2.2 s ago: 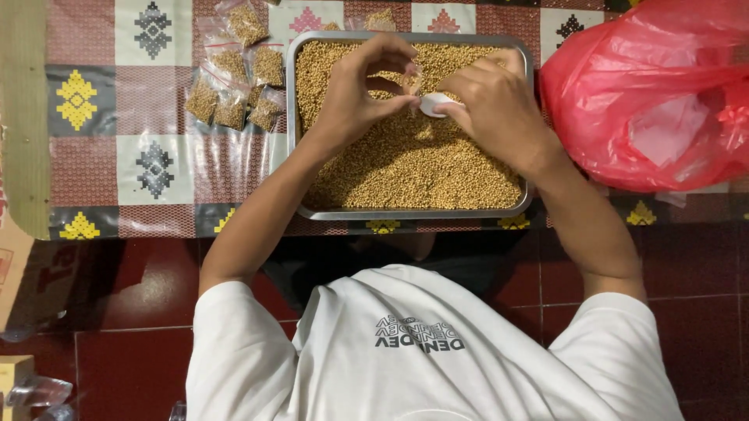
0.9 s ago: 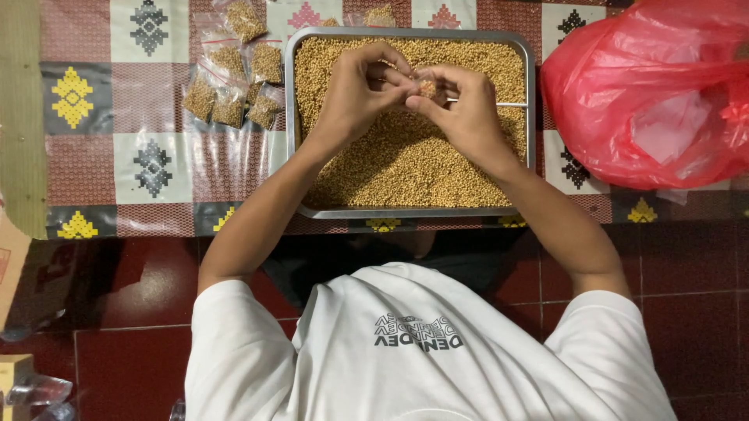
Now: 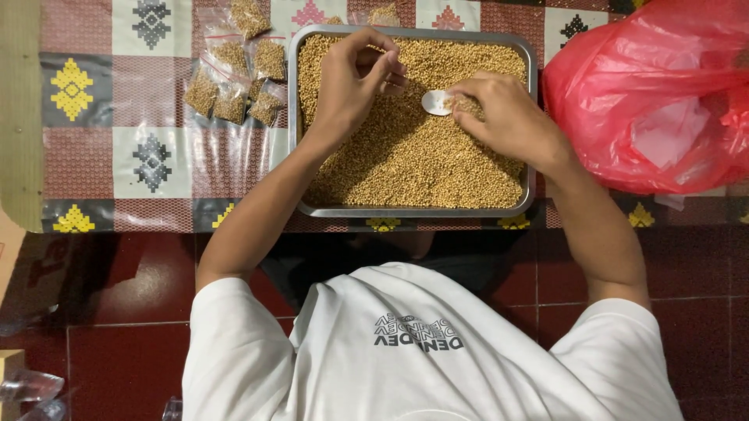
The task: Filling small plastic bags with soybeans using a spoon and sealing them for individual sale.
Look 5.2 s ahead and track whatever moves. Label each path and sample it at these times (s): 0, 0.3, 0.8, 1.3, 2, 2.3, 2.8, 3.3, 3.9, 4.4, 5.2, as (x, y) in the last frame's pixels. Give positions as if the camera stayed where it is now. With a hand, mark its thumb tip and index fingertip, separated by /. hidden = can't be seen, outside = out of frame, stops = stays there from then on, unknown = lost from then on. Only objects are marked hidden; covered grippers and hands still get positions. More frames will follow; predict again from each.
small clear zip bag: (463, 105) (466, 101) (465, 99) (453, 74) (440, 90) (433, 95) (434, 98) (440, 88) (439, 91) (437, 79) (370, 12)
left hand: (394, 54)/(398, 54) (392, 54)/(398, 56) (399, 57)/(402, 62) (426, 90)/(429, 75) (422, 86)/(431, 69) (422, 82)/(421, 66) (425, 89)/(421, 74) (429, 96)/(430, 74) (427, 104)/(426, 88) (424, 92)/(419, 78) (356, 25)/(358, 16)
right hand: (454, 115)/(447, 95) (454, 110)/(445, 93) (452, 111)/(449, 88) (432, 81)/(431, 62) (430, 79)/(429, 74) (428, 83)/(428, 76) (426, 89)/(427, 89) (438, 83)/(437, 77) (440, 79)/(434, 84) (437, 85)/(435, 92) (481, 63)/(467, 69)

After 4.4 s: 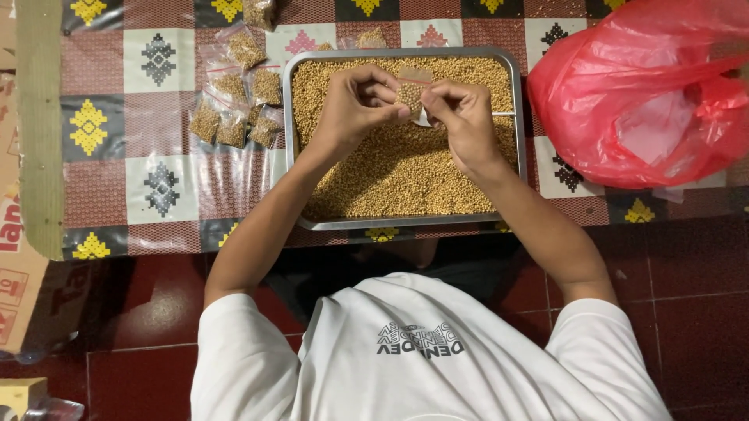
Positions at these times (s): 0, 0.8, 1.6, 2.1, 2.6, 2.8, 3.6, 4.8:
small clear zip bag: (412, 92) (349, 38) (254, 24) (253, 12) stops
small clear zip bag: hidden hidden hidden hidden hidden hidden (430, 139) (410, 99)
left hand: (408, 106)/(402, 93) (342, 50)/(343, 42) (234, 37)/(251, 34) (265, 28)/(280, 13) (264, 31)/(271, 16) (249, 35)/(259, 16) (400, 133)/(413, 80) (411, 114)/(404, 102)
right hand: (420, 98)/(419, 105) (461, 76)/(448, 82) (587, 124)/(571, 130) (657, 120)/(662, 110) (641, 118)/(641, 111) (655, 120)/(644, 103) (456, 125)/(459, 119) (405, 117)/(412, 115)

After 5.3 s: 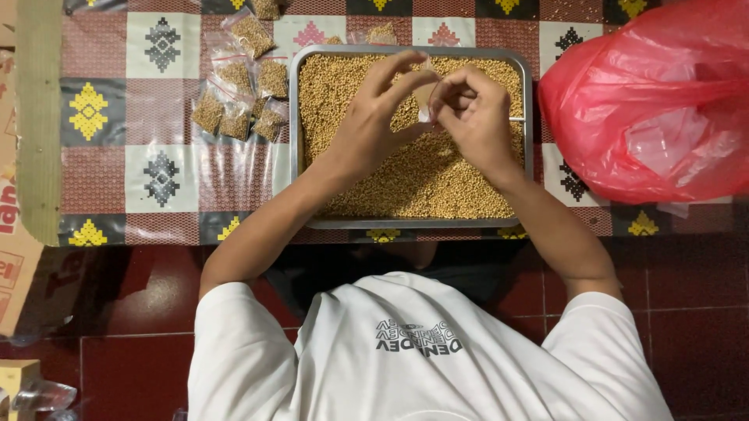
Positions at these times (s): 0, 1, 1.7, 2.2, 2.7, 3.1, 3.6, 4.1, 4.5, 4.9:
white plastic spoon: (445, 117) (445, 117) (454, 120) (448, 121) (468, 108) (461, 116) (435, 114) (460, 80) (436, 84) (443, 70)
small clear zip bag: (427, 96) (416, 111) (383, 62) (378, 71) (377, 73) (375, 75) (374, 73) (389, 91) (389, 96) (393, 88)
left hand: (432, 122)/(435, 80) (426, 132)/(433, 94) (393, 81)/(381, 38) (393, 87)/(383, 42) (395, 91)/(384, 44) (395, 93)/(384, 49) (396, 91)/(384, 49) (409, 117)/(400, 72) (414, 121)/(406, 76) (412, 109)/(398, 70)
right hand: (431, 99)/(434, 94) (433, 107)/(440, 113) (478, 123)/(476, 115) (475, 128)/(464, 122) (494, 106)/(487, 100) (481, 111)/(479, 113) (445, 118)/(442, 107) (475, 83)/(476, 71) (457, 69)/(459, 69) (464, 62)/(467, 59)

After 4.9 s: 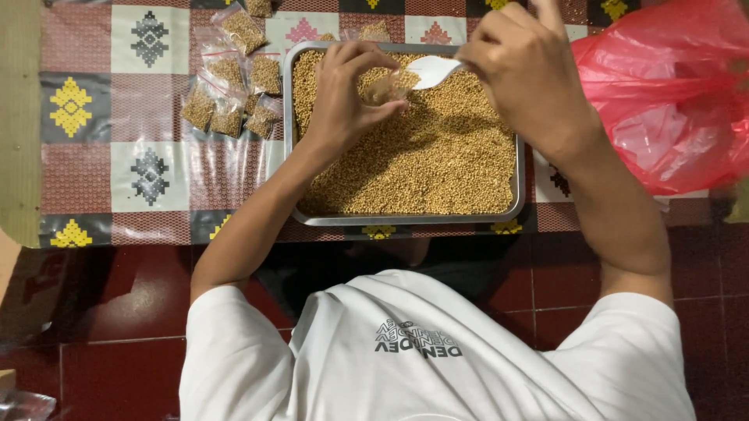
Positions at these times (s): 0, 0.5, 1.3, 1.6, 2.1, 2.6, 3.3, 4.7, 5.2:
white plastic spoon: (440, 69) (453, 94) (437, 122) stops
small clear zip bag: (389, 87) (399, 91) (401, 92) (404, 92) (405, 104) (411, 108) (420, 97) hidden hidden
left hand: (407, 108)/(393, 69) (407, 107)/(402, 68) (403, 93)/(394, 75) (392, 79)/(394, 75) (409, 93)/(400, 70) (408, 92)/(400, 76) (415, 120)/(410, 119) outside (292, 6)/outside
right hand: (459, 62)/(463, 59) (475, 101)/(473, 88) (420, 93)/(416, 88) (423, 89)/(418, 87) (407, 90)/(410, 88) (408, 90)/(412, 91) (436, 68)/(428, 74) (630, 79)/(613, 84) (639, 126)/(670, 115)

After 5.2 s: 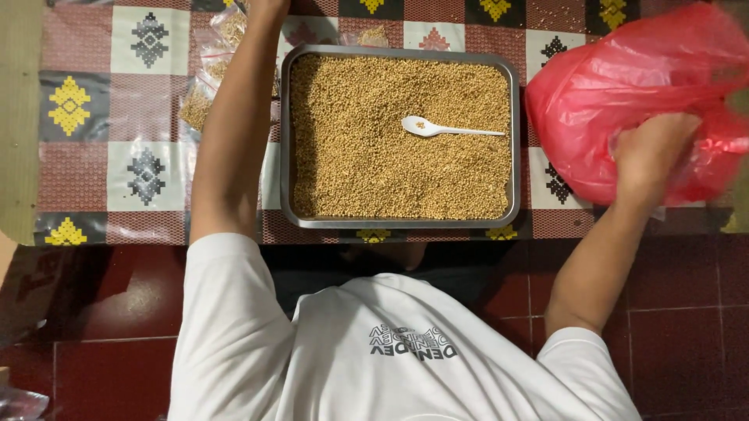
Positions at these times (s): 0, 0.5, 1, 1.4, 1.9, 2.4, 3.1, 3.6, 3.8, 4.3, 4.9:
small clear zip bag: hidden hidden (604, 120) (434, 111) (414, 93) (425, 101) (428, 108) (419, 125) (420, 125) (417, 120) (408, 121)
left hand: (294, 9)/(290, 2) outside (359, 7)/(365, 15) (426, 95)/(432, 92) (396, 87)/(389, 66) (424, 120)/(415, 103) (436, 135)/(440, 93) (427, 135)/(435, 97) (426, 136)/(436, 101) (430, 139)/(433, 100) (424, 142)/(432, 108)
right hand: (638, 132)/(669, 122) (628, 130)/(645, 117) (645, 122)/(637, 124) (436, 94)/(439, 89) (436, 99)/(436, 94) (415, 120)/(420, 110) (434, 109)/(428, 101) (429, 107)/(433, 98) (432, 108)/(432, 99) (430, 112)/(437, 109) (430, 115)/(435, 109)

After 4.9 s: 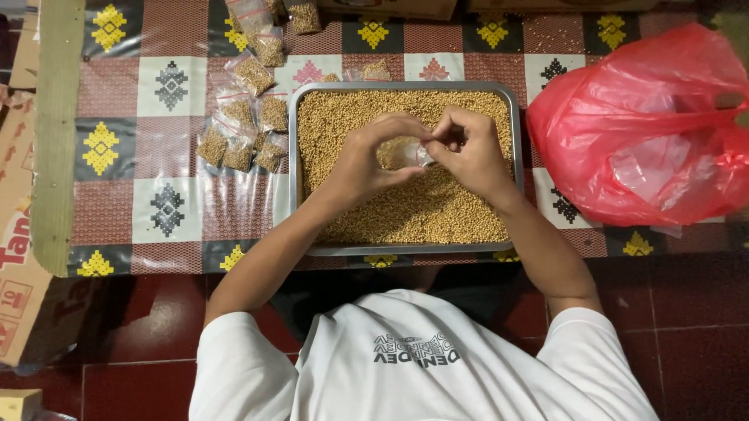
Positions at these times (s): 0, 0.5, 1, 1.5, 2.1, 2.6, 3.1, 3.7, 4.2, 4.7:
white plastic spoon: (428, 156) (432, 154) (432, 155) (434, 141) (420, 140) (444, 119) (430, 121) (427, 114) (443, 152) (429, 152)
small clear zip bag: (406, 153) (398, 119) (392, 113) (390, 109) (383, 108) (382, 121) (386, 131) (385, 129) (393, 121) (397, 122)
left hand: (422, 173)/(427, 141) (407, 142)/(400, 98) (401, 136)/(392, 93) (398, 131)/(388, 90) (396, 128)/(384, 87) (397, 139)/(383, 88) (409, 149)/(396, 90) (407, 148)/(392, 90) (403, 137)/(384, 79) (404, 136)/(391, 98)
right hand: (427, 145)/(432, 140) (451, 156)/(447, 155) (456, 154)/(441, 149) (457, 137)/(449, 134) (438, 137)/(431, 134) (463, 120)/(461, 109) (446, 118)/(446, 108) (443, 103)/(447, 102) (460, 155)/(455, 133) (412, 129)/(409, 124)

